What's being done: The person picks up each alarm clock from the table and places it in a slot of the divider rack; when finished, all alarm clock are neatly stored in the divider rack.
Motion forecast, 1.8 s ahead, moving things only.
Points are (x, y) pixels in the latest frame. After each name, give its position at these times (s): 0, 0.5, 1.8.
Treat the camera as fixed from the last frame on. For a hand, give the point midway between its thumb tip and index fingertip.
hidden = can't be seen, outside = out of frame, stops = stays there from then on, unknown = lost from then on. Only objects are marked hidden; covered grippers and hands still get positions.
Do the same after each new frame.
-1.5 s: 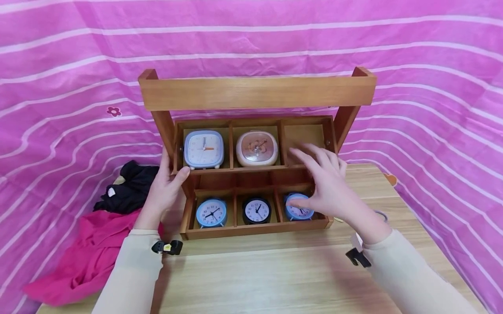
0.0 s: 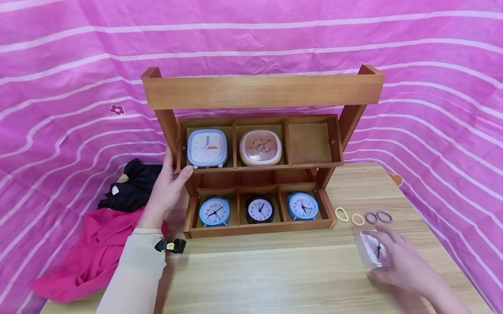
white square alarm clock: (373, 249) (374, 249) (335, 158)
right hand: (366, 256) (364, 251) (325, 157)

